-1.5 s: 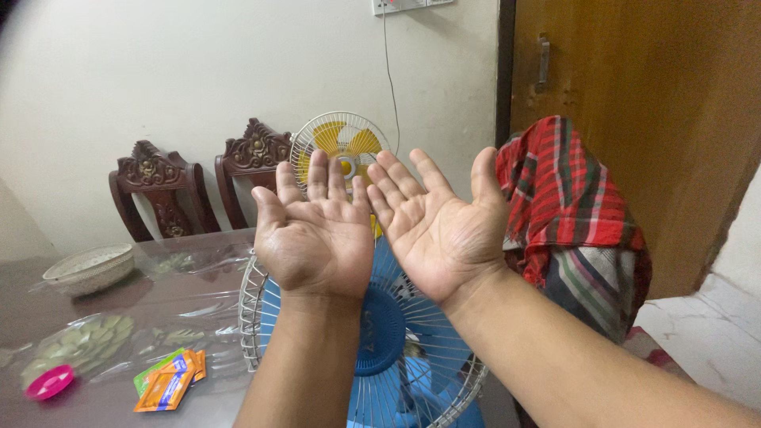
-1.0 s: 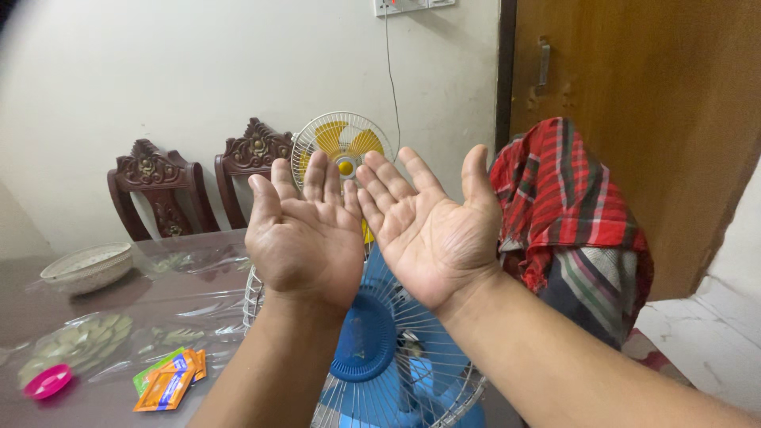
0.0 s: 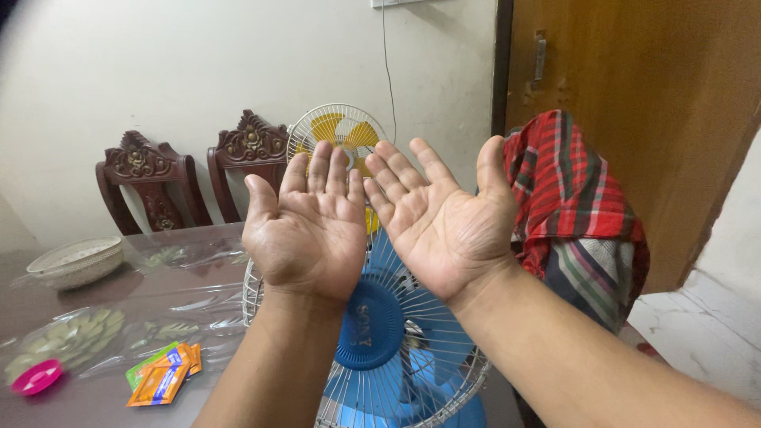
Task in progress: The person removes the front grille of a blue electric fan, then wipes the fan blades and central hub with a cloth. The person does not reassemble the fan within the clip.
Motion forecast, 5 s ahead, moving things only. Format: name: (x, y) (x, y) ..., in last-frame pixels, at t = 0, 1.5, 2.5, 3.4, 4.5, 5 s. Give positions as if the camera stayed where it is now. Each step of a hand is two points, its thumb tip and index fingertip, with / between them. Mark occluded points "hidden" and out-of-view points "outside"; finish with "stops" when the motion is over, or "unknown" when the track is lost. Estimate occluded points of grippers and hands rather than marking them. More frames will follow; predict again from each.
left hand: (246, 179)/(307, 148) (247, 182)/(294, 149) (254, 158)/(303, 135) (260, 146)/(317, 123) (252, 135)/(309, 113) (330, 116)/(344, 98)
right hand: (506, 134)/(410, 140) (503, 137)/(409, 143) (507, 116)/(415, 134) (506, 126)/(422, 145) (492, 128)/(418, 146) (484, 133)/(411, 149)

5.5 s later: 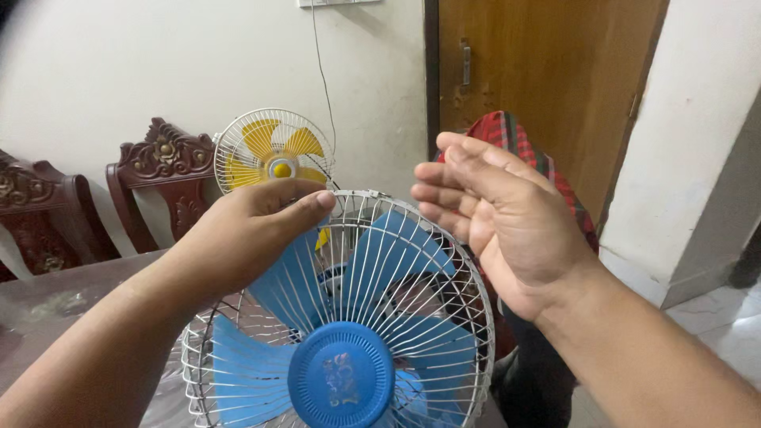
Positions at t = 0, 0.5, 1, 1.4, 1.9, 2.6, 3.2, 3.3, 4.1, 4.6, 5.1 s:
blue electric table fan: (353, 363) (353, 371) (349, 385) (349, 376) (346, 335) (347, 339) stops
white wire front grille with blue centre cap: (341, 369) (341, 375) (334, 379) (332, 364) (332, 319) (336, 319) (335, 324) stops
grey cleaning cloth: hidden hidden hidden hidden (410, 321) (403, 328) (430, 355) (438, 358) (431, 404) outside outside
left hand: (330, 196)/(323, 197) (324, 198)/(310, 201) (352, 291)/(295, 196) (349, 283)/(291, 194) (337, 250)/(272, 176) (343, 249)/(280, 175) (344, 254)/(283, 179) (341, 255)/(285, 181) (341, 259)/(291, 183) (345, 261)/(293, 183) (344, 253)/(294, 182)
right hand: (465, 147)/(438, 143) (413, 221)/(406, 202) (415, 335)/(453, 231) (423, 323)/(430, 248) (414, 284)/(411, 219) (427, 349)/(415, 346) (429, 342)/(438, 349) (429, 329)/(441, 347) (416, 330)/(409, 368) (397, 309)/(418, 316) (366, 194)/(357, 185)

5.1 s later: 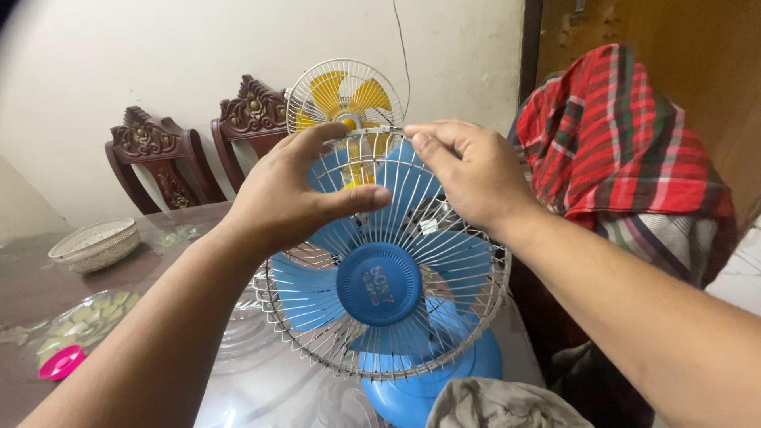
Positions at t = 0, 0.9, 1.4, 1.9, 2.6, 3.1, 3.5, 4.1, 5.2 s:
white wire front grille with blue centre cap: (379, 281) (357, 283) (359, 280) (360, 280) (359, 281) (357, 278) stops
left hand: (386, 204)/(342, 126) (338, 121)/(350, 124) (344, 122)/(362, 122) (343, 121)/(364, 123) (353, 120)/(372, 125) (360, 119)/(378, 123) stops
right hand: (418, 139)/(410, 130) (399, 125)/(393, 124) (398, 124)/(394, 121) (399, 122)/(397, 118) (399, 124)/(397, 122) (409, 121)/(408, 126) (411, 113)/(407, 114) (407, 108)/(409, 109) (415, 120)/(411, 123)

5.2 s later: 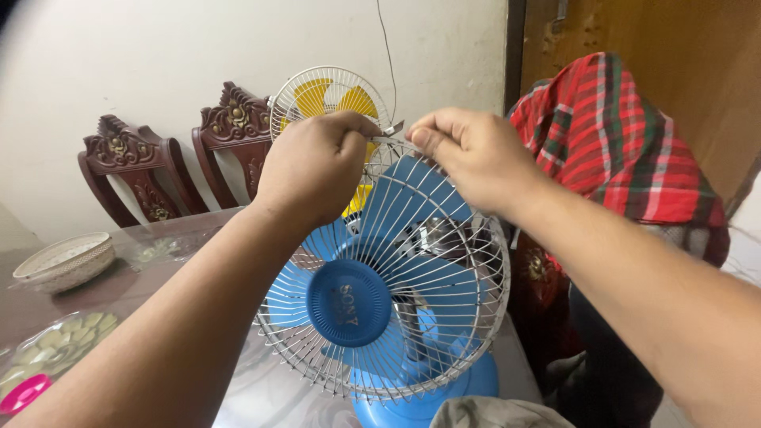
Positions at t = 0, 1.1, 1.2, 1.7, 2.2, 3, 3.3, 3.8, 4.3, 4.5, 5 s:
white wire front grille with blue centre cap: (352, 297) (350, 300) (348, 300) (348, 298) (350, 299) (335, 305) (334, 307) (326, 318) stops
left hand: (358, 133)/(378, 136) (355, 132)/(373, 137) (354, 131)/(373, 136) (353, 126)/(374, 131) (350, 128)/(371, 130) (328, 131)/(340, 129) (316, 130)/(315, 135) (262, 167)/(276, 157) (253, 178)/(268, 170) (257, 174)/(274, 166) (249, 185)/(270, 178)
right hand: (415, 134)/(409, 137) (483, 204)/(479, 182) (488, 210)/(484, 186) (515, 252)/(499, 223) (508, 272)/(505, 246) (429, 312)/(485, 223) (423, 300)/(489, 209) (411, 298)/(480, 198) (413, 302)/(476, 196) stops

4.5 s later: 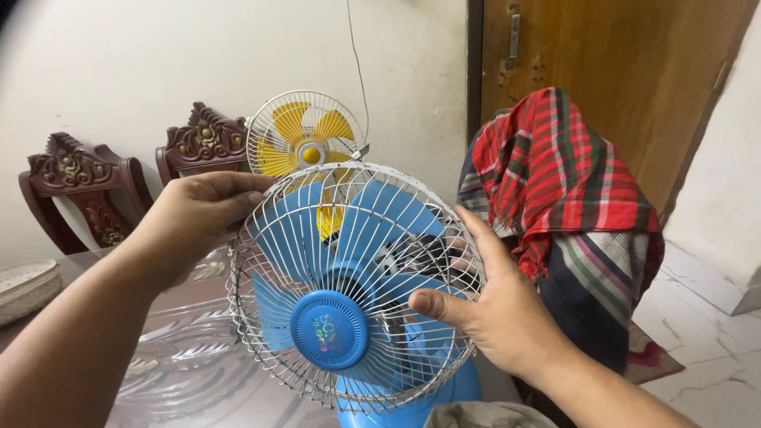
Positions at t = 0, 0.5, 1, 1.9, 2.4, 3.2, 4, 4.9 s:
white wire front grille with blue centre cap: (332, 322) (331, 323) (334, 321) (330, 317) (331, 317) (331, 325) (339, 309) (367, 306)
left hand: (258, 193)/(272, 185) (249, 203)/(267, 197) (242, 216)/(263, 203) (229, 235)/(241, 229) (235, 232)/(247, 230) (236, 231)/(250, 224) (238, 206)/(267, 207) (300, 162)/(312, 158)
right hand: (417, 300)/(458, 212) (419, 303)/(456, 213) (424, 301)/(455, 212) (422, 299)/(451, 214) (424, 300)/(453, 216) (426, 311)/(459, 224) (432, 302)/(467, 222) (463, 299)/(521, 205)

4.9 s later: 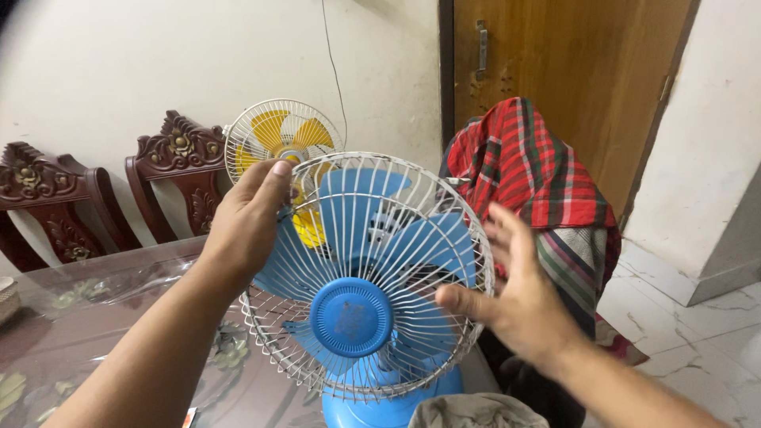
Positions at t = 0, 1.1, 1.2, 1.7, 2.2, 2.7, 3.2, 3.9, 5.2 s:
white wire front grille with blue centre cap: (352, 310) (361, 319) (362, 318) (361, 318) (361, 315) (359, 305) (358, 310) (354, 309) (360, 292)
left hand: (282, 169)/(293, 165) (238, 241)/(261, 226) (237, 249)/(259, 238) (242, 306)/(256, 285) (250, 319)/(262, 302) (251, 310)/(261, 292) (252, 314)/(256, 298) (252, 312)/(264, 297) (225, 276)/(247, 271)
right hand: (446, 298)/(497, 207) (423, 298)/(447, 179) (423, 296)/(447, 178) (421, 296)/(443, 179) (422, 292)/(444, 179) (418, 283)/(441, 180) (417, 282)/(440, 192) (415, 284)/(433, 186) (423, 253)/(423, 169)

